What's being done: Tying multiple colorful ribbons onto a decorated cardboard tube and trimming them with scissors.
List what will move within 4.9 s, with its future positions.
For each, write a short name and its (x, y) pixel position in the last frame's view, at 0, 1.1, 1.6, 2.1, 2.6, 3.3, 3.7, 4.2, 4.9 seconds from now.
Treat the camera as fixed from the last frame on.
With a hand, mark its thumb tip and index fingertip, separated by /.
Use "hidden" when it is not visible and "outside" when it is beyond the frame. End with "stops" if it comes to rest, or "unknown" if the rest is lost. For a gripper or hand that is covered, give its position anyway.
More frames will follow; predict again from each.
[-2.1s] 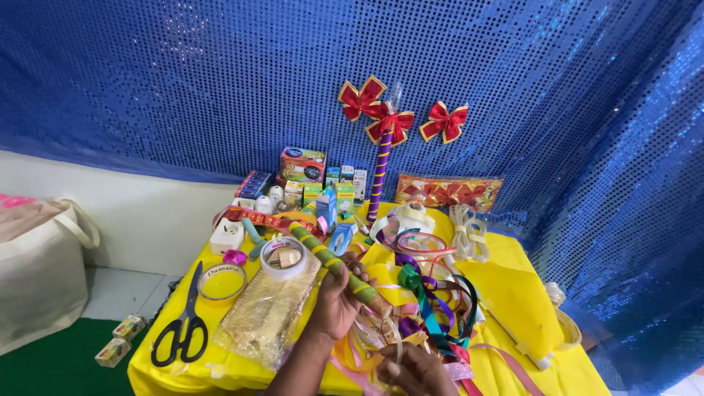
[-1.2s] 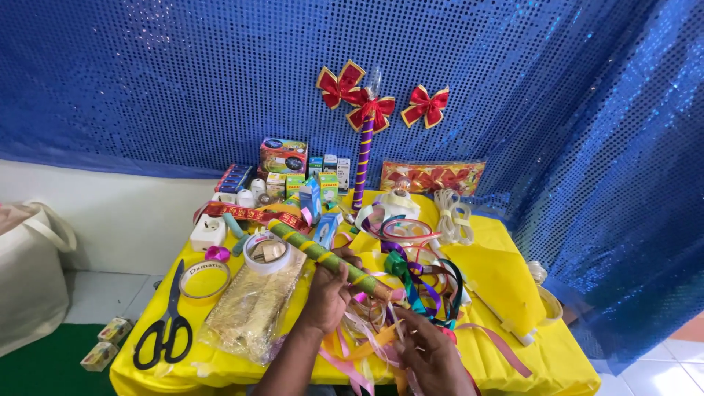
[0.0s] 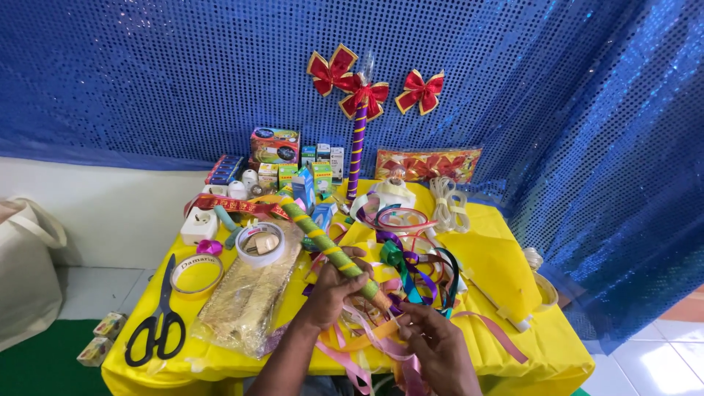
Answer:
green tube with yellow spiral ribbon: (334, 254) (341, 259) (356, 239) (333, 166) (302, 125) (328, 136) (383, 197) (325, 180) (332, 188)
translucent white electrical cord: (403, 321) (401, 325) (423, 315) (448, 275) (441, 247) (384, 284) (409, 316) (399, 317) (413, 314)
left hand: (365, 277)/(363, 257) (370, 285)/(372, 275) (379, 265)/(391, 258) (367, 171)/(373, 175) (352, 124)/(360, 127) (373, 165)/(368, 153) (407, 233)/(418, 200) (373, 212)/(347, 175) (335, 209)/(356, 202)
right hand: (402, 329)/(398, 307) (396, 322)/(394, 314) (415, 311)/(417, 290) (417, 329)/(412, 312) (405, 319)/(404, 317) (415, 290)/(406, 258) (414, 283)/(419, 283) (414, 318)/(400, 312) (408, 326)/(404, 329)

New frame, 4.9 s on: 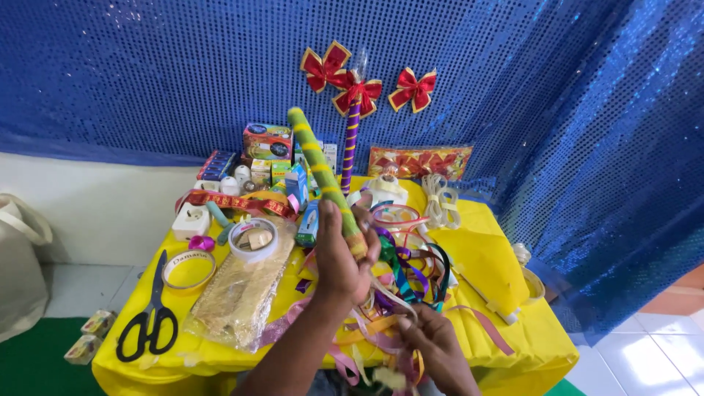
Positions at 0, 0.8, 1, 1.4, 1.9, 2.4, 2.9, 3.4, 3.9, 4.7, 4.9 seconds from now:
green tube with yellow spiral ribbon: (326, 181) (318, 125) (312, 98) (277, 28) (224, 22) (171, 15) (326, 161) (284, 191) (272, 186) (330, 240) (335, 237)
translucent white electrical cord: (405, 308) (426, 298) (442, 280) (453, 238) (373, 220) (403, 216) (477, 265) (459, 263) (465, 250) (471, 249) (470, 246)
left hand: (328, 203)/(350, 196) (332, 150)/(359, 158) (325, 120)/(349, 114) outside/(287, 31) (263, 61)/(212, 21) (287, 76)/(151, 33) (329, 186)/(345, 192) (330, 215)/(319, 196) (335, 195)/(324, 186) (372, 244)/(369, 236) (375, 246)/(371, 236)
right hand: (400, 320)/(396, 322) (410, 356)/(412, 359) (372, 384)/(383, 387) (373, 390)/(374, 395) (376, 374)/(379, 380) (360, 261)/(358, 278) (448, 216)/(439, 212) (484, 229)/(467, 198) (379, 233)/(372, 225) (382, 258)/(371, 232) (375, 252)/(374, 234)

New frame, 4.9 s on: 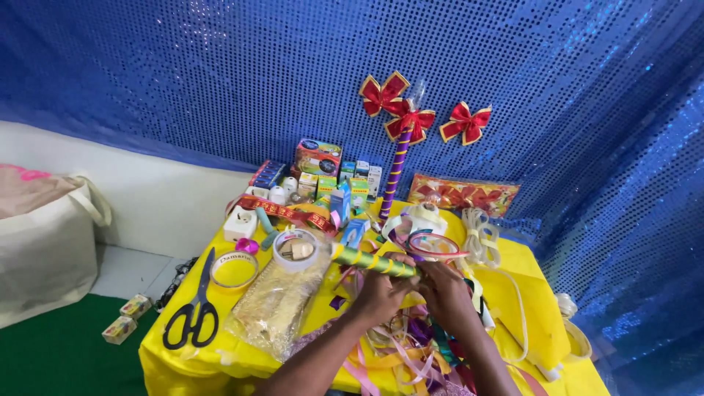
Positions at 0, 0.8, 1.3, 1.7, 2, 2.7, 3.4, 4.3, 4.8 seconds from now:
green tube with yellow spiral ribbon: (377, 263) (405, 278) (403, 289) (405, 290) (406, 290) (410, 291) (399, 293) (384, 297) (393, 292)
translucent white electrical cord: (517, 291) (521, 299) (534, 302) (537, 299) (533, 299) (532, 301) (525, 293) (520, 305) (518, 294)
left hand: (418, 278)/(414, 267) (347, 272)/(350, 264) (362, 289)/(365, 278) (369, 295)/(362, 284) (370, 302)/(368, 294) (367, 307)/(368, 295) (357, 306)/(357, 313) (337, 299)/(338, 316) (342, 304)/(346, 317)
right hand: (415, 283)/(416, 265) (430, 291)/(428, 271) (426, 291)/(425, 268) (380, 299)/(371, 283) (382, 295)/(374, 287) (380, 302)/(374, 301) (371, 311)/(363, 312) (333, 331)/(324, 324) (215, 349)/(202, 330)

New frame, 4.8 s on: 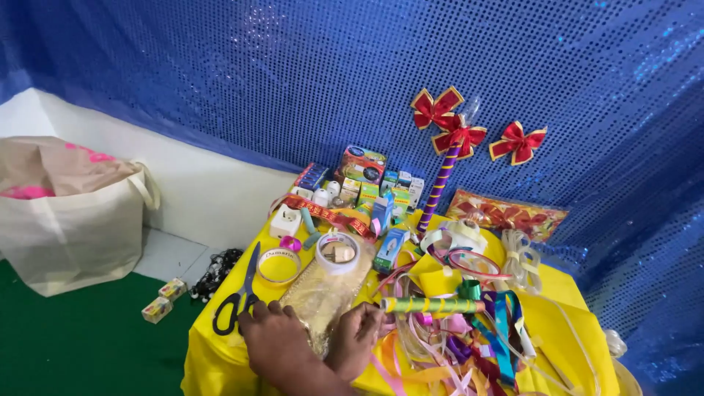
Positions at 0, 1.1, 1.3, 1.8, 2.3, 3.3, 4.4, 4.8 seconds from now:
green tube with yellow spiral ribbon: (433, 306) (438, 305) (436, 305) (432, 303) (438, 294) (439, 282) stops
translucent white electrical cord: (570, 324) (575, 326) (577, 329) (581, 329) (592, 330) (590, 326) stops
black-handled scissors: (244, 291) (330, 255) (400, 278) (449, 299) (459, 302) (449, 344) (427, 359) (424, 358)
left hand: (381, 311)/(383, 325) (369, 316)/(351, 299) (376, 306)/(384, 324) (380, 321)/(386, 313) (399, 309)/(397, 300) (412, 294)/(413, 282) (406, 288)/(404, 284) (404, 287)/(404, 284)
right hand: (257, 340)/(246, 320) (381, 287)/(362, 281) (436, 316)/(409, 309) (455, 326)/(457, 327) (445, 335)/(458, 300) outside/(425, 349) outside/(416, 380) outside/(414, 382)

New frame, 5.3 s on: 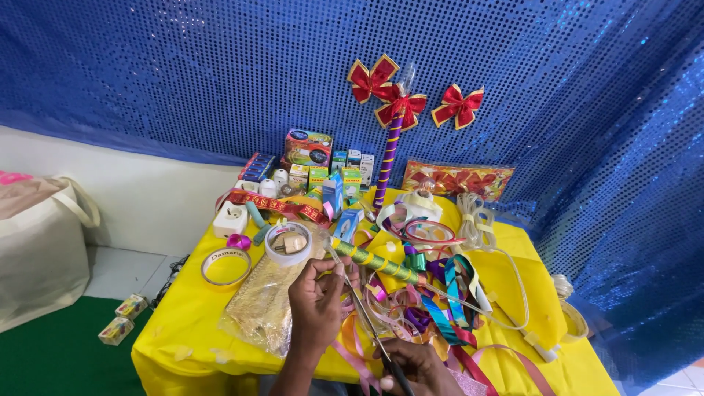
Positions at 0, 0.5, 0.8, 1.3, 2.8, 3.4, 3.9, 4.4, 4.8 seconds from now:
green tube with yellow spiral ribbon: (378, 263) (376, 266) (377, 266) (378, 266) (378, 259) (388, 269) (391, 259) stops
black-handled scissors: (375, 337) (375, 341) (376, 342) (375, 342) (383, 337) (388, 336) (394, 339) (396, 350) (395, 345)
left hand: (345, 272)/(347, 269) (335, 264)/(325, 245) (336, 267)/(332, 250) (334, 266)/(331, 248) (336, 255)/(335, 241) (330, 252)/(330, 247) (363, 252)/(373, 249) (372, 268)/(378, 267) (371, 269)/(376, 268)
right hand: (377, 379)/(372, 364) (372, 376)/(372, 364) (366, 375)/(366, 357) (365, 377)/(367, 352) (391, 380)/(359, 351) (400, 379)/(366, 349) (413, 388)/(376, 358) (389, 383)/(380, 377) (410, 390)/(380, 370)

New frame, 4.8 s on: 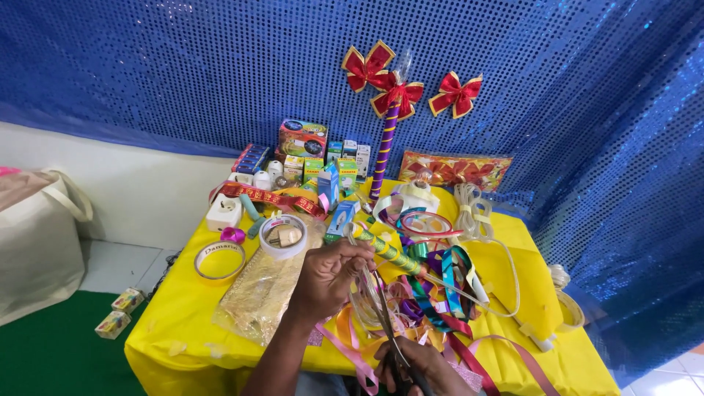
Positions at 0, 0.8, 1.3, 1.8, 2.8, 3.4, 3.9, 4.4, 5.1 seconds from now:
left hand: (365, 261)/(371, 259) (366, 270)/(374, 264) (365, 269)/(375, 264) (365, 268)/(373, 266) (355, 263)/(356, 245) (354, 265)/(355, 247) (352, 263)/(353, 247) (352, 265)/(354, 249) (359, 275)/(362, 258)
right hand: (405, 382)/(376, 362) (402, 380)/(373, 355) (400, 380)/(373, 358) (396, 381)/(374, 358) (390, 382)/(376, 361) (385, 384)/(374, 364) (384, 381)/(371, 362) (403, 387)/(367, 362) (395, 384)/(367, 360)

